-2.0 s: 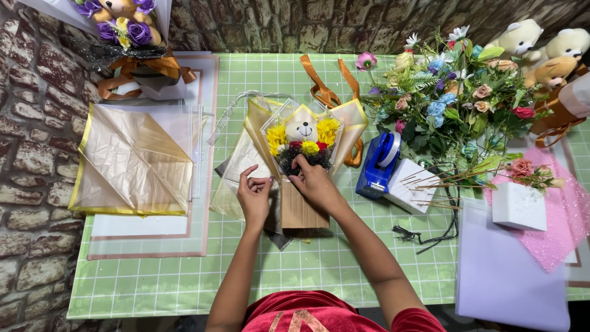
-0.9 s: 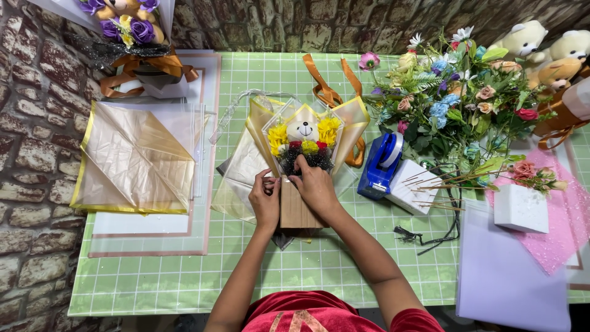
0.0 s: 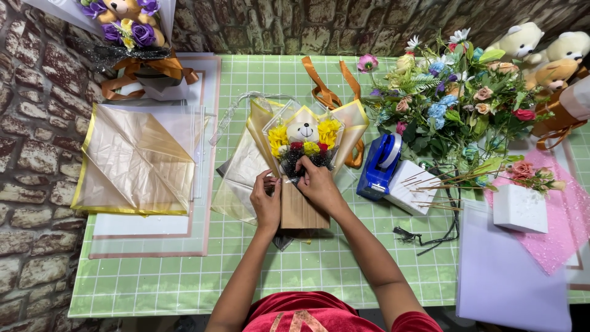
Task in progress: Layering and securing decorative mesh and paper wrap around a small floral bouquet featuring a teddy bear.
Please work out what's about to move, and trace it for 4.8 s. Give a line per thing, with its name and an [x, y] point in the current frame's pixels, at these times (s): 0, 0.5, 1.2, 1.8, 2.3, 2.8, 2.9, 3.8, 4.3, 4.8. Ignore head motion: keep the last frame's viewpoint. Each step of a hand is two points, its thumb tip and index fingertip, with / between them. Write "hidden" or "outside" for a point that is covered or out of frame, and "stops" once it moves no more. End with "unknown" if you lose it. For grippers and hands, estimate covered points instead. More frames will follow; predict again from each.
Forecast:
left hand: [278, 180]/[271, 170] [279, 183]/[260, 171] [278, 191]/[276, 181] [276, 185]/[278, 184] [274, 184]/[278, 184] [278, 183]/[279, 181] [278, 184]/[279, 181] [302, 182]/[306, 171] [305, 182]/[304, 171] [306, 181]/[307, 167]
right hand: [302, 181]/[297, 171] [302, 181]/[297, 171] [303, 180]/[296, 169] [303, 180]/[297, 169] [303, 181]/[296, 170] [303, 180]/[296, 170] [303, 180]/[296, 169] [305, 186]/[311, 170] [345, 187]/[346, 181] [381, 181]/[379, 178]

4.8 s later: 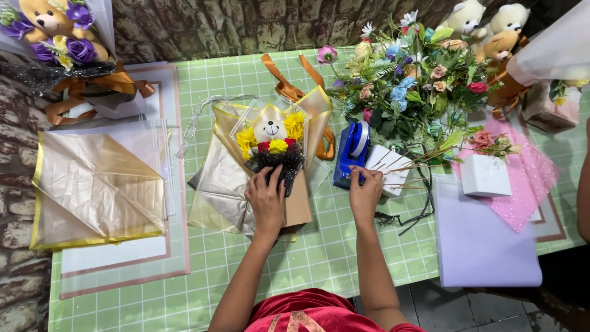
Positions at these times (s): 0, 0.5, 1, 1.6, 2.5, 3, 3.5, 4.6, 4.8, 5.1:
strip of clear tape: [356, 170] [357, 190] [357, 193] [307, 176] [295, 171] [297, 174] [302, 174] hidden hidden hidden
left hand: [281, 182]/[281, 168] [282, 181]/[285, 164] [289, 182]/[284, 163] [290, 183]/[282, 163] [288, 185]/[283, 163] [290, 182]/[283, 163] [290, 182]/[283, 163] [246, 193]/[239, 181] [270, 200]/[254, 185] [272, 199]/[247, 178]
right hand: [356, 170]/[353, 168] [355, 192]/[351, 194] [356, 196]/[352, 201] [300, 178]/[303, 186] [287, 177]/[301, 182] [290, 177]/[310, 180] [305, 175]/[306, 187] [310, 187]/[308, 177] [306, 190]/[306, 177] [297, 196]/[304, 177]

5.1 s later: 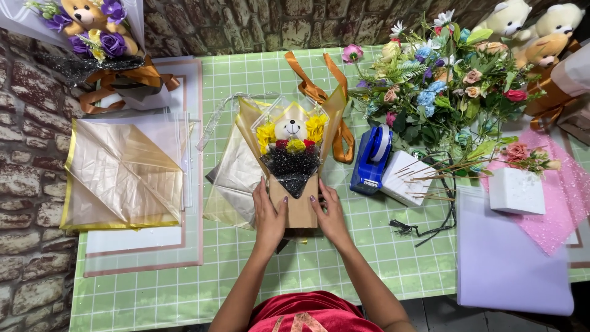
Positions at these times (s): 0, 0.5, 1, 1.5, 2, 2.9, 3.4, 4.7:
white teddy bear bouquet with yellow flowers and cardboard base: [293, 161] [284, 164] [282, 160] [282, 159] [283, 159] [283, 158] [275, 156] [270, 154]
strip of clear tape: hidden hidden hidden [375, 182] [372, 183] [378, 192] [316, 182] [294, 171]
left hand: [286, 199]/[262, 176] [306, 197]/[278, 162] [298, 188]/[269, 153] [299, 189]/[269, 155] [298, 189]/[269, 155] [299, 190]/[270, 154] [292, 190]/[259, 150] [288, 188]/[254, 146]
right hand: [312, 197]/[320, 178] [318, 211]/[305, 190] [346, 196]/[338, 185] [378, 181]/[380, 182] [377, 183]/[376, 183] [374, 197]/[375, 196] [312, 186]/[311, 185] [291, 170]/[289, 171]

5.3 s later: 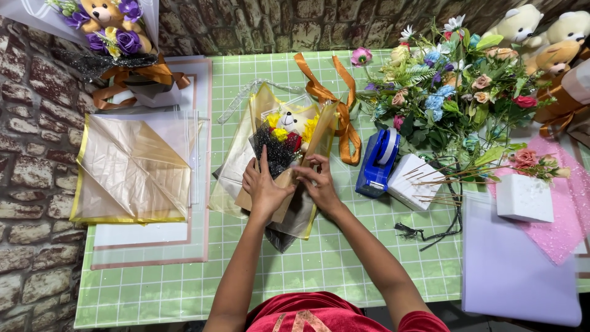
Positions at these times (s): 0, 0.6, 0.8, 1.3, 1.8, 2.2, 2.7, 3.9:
right hand: [297, 174]/[293, 168] [308, 186]/[303, 178] [306, 180]/[299, 171] [296, 179]/[297, 172] [295, 179]/[296, 172] [298, 177]/[296, 177] [302, 177]/[302, 180] [298, 176]/[298, 173]

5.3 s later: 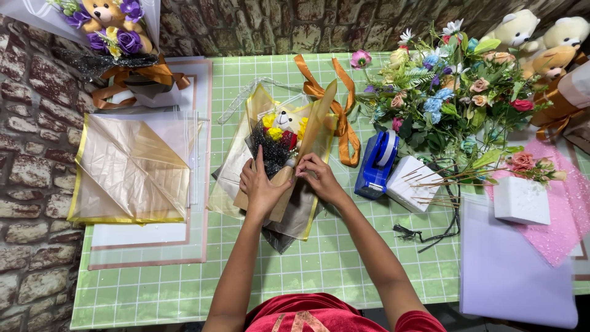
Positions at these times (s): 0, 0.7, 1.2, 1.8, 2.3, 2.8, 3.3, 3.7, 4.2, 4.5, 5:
white teddy bear bouquet with yellow flowers and cardboard base: [275, 152] [273, 151] [280, 154] [284, 155] [275, 156] [223, 161] [189, 163] stops
translucent gold wrapping sheet with yellow border: [269, 172] [269, 172] [269, 172] [269, 172] [269, 172] [275, 167] [284, 167] [290, 176] stops
left hand: [292, 182]/[259, 145] [291, 180]/[257, 144] [299, 185]/[267, 149] [279, 190]/[258, 170] [277, 195]/[248, 172] [234, 199]/[205, 185] [200, 199]/[171, 188] [218, 193]/[183, 184] [294, 206]/[277, 178] [293, 200]/[279, 179] [296, 200]/[276, 178]
right hand: [297, 173]/[297, 174] [292, 170]/[294, 168] [304, 192]/[300, 174] [307, 188]/[309, 171] [304, 186]/[302, 170] [312, 184]/[313, 171] [328, 181]/[336, 165] [332, 198]/[340, 171] [283, 215]/[280, 190] [270, 209]/[268, 179] [277, 179]/[276, 156]

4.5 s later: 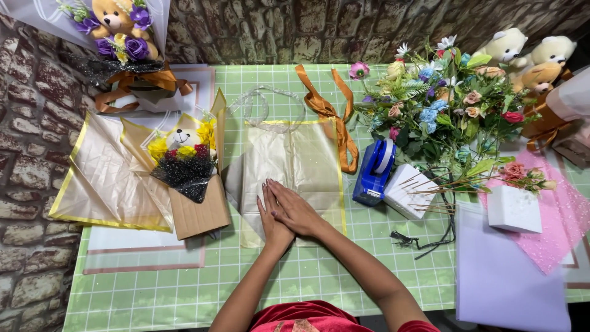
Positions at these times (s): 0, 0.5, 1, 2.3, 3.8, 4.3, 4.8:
left hand: [292, 208]/[279, 186] [296, 207]/[276, 185] [298, 204]/[276, 185] [287, 178]/[272, 159] [293, 197]/[286, 176] stops
right hand: [270, 216]/[268, 186] [277, 187]/[277, 163] [323, 174]/[330, 154] [307, 195]/[308, 175] [282, 168]/[277, 153] [282, 145]/[282, 130] [297, 151]/[295, 139]

